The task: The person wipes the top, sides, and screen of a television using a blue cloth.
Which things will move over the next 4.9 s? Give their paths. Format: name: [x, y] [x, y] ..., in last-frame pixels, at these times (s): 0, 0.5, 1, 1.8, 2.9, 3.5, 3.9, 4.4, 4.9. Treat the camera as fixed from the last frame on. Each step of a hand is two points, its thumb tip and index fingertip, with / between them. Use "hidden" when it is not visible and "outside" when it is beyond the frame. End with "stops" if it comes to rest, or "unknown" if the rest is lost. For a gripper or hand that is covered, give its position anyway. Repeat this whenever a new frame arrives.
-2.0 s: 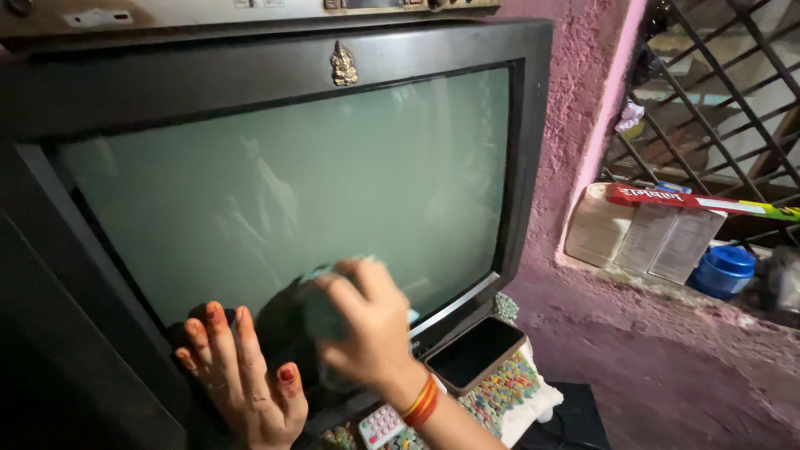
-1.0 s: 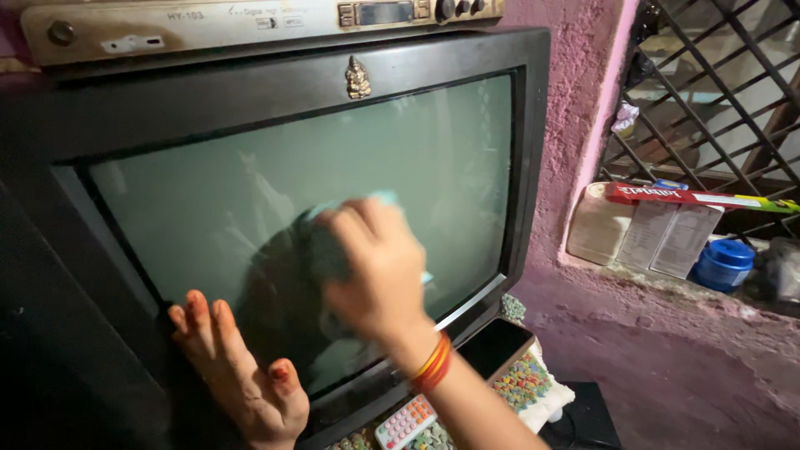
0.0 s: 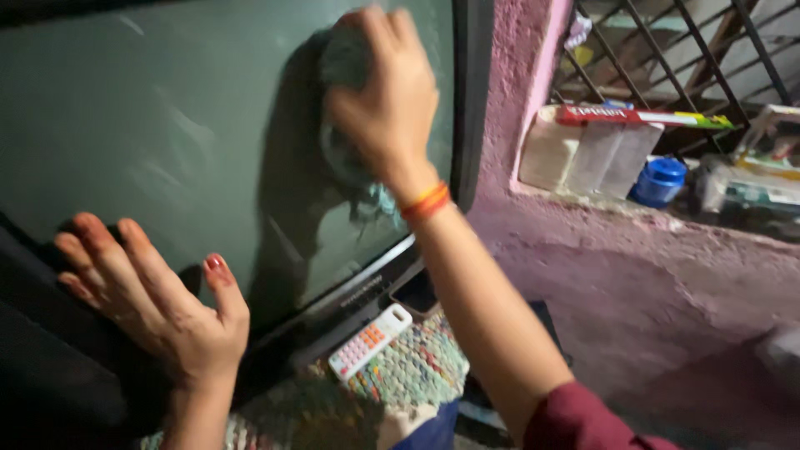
blue cloth: [350, 106] [249, 186] [349, 124] [352, 97] [282, 103] [216, 118] [100, 146] [198, 297] [113, 182]
left hand: [211, 263]/[124, 220] [218, 254]/[119, 210] [187, 231]/[90, 183] [195, 218]/[105, 159] [142, 233]/[46, 144] [37, 286]/outside outside outside outside
right hand: [353, 81]/[353, 27] [222, 207]/[183, 138] [352, 70]/[372, 17] [354, 42]/outside [197, 106]/[193, 29] [204, 90]/[184, 13] outside [104, 355]/[83, 331] outside

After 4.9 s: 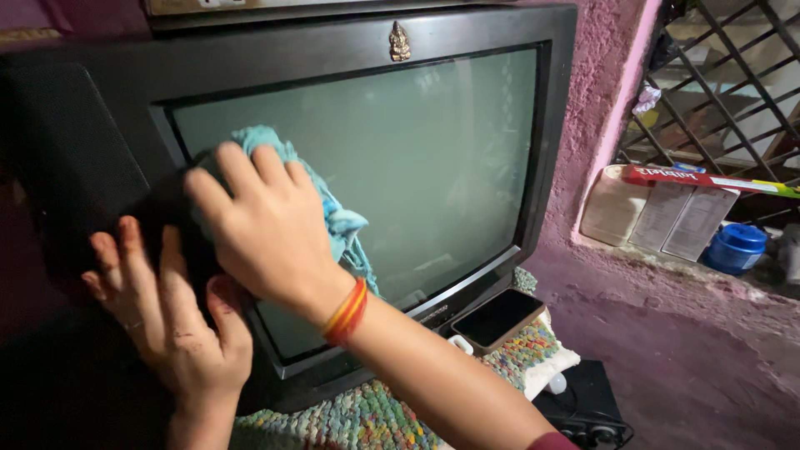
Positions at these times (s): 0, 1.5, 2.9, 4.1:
blue cloth: [294, 190] [381, 149] [528, 123] [512, 219]
left hand: [213, 279]/[169, 229] [344, 204]/[307, 156] [433, 174]/[423, 125] [405, 251]/[397, 209]
right hand: [209, 211]/[207, 194] [369, 151]/[356, 94] [535, 93]/[538, 51] [518, 204]/[528, 168]

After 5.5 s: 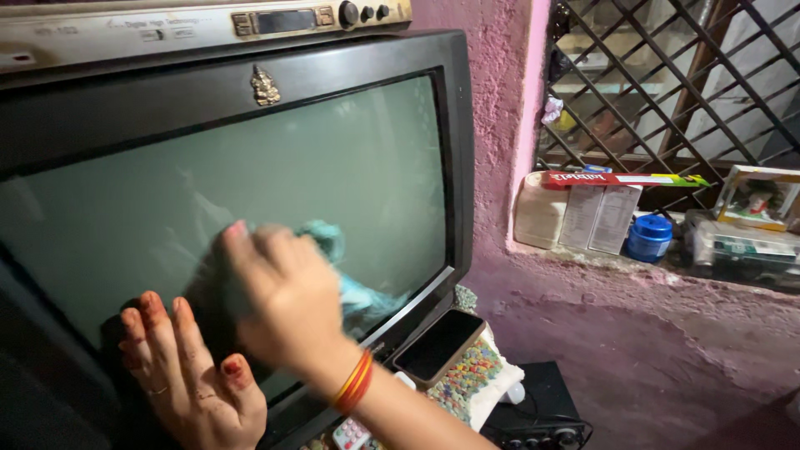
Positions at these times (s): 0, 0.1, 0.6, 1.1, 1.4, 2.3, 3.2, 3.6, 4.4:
blue cloth: [319, 275] [298, 285] [355, 188] [254, 280] [283, 325] [187, 254] [399, 299] [302, 345] [370, 275]
left hand: [230, 357]/[179, 297] [218, 361]/[171, 299] [211, 359]/[160, 299] [188, 400]/[95, 335] [217, 401]/[144, 329] [151, 437]/[46, 383] [272, 411]/[224, 363] [266, 423]/[215, 372] [293, 379]/[251, 331]
right hand: [256, 296]/[232, 234] [228, 312]/[197, 268] [355, 132]/[365, 99] [155, 323]/[139, 298] [205, 389]/[195, 368] [47, 306]/[3, 282] [397, 304]/[397, 278] [272, 384]/[261, 349] [375, 260]/[374, 226]

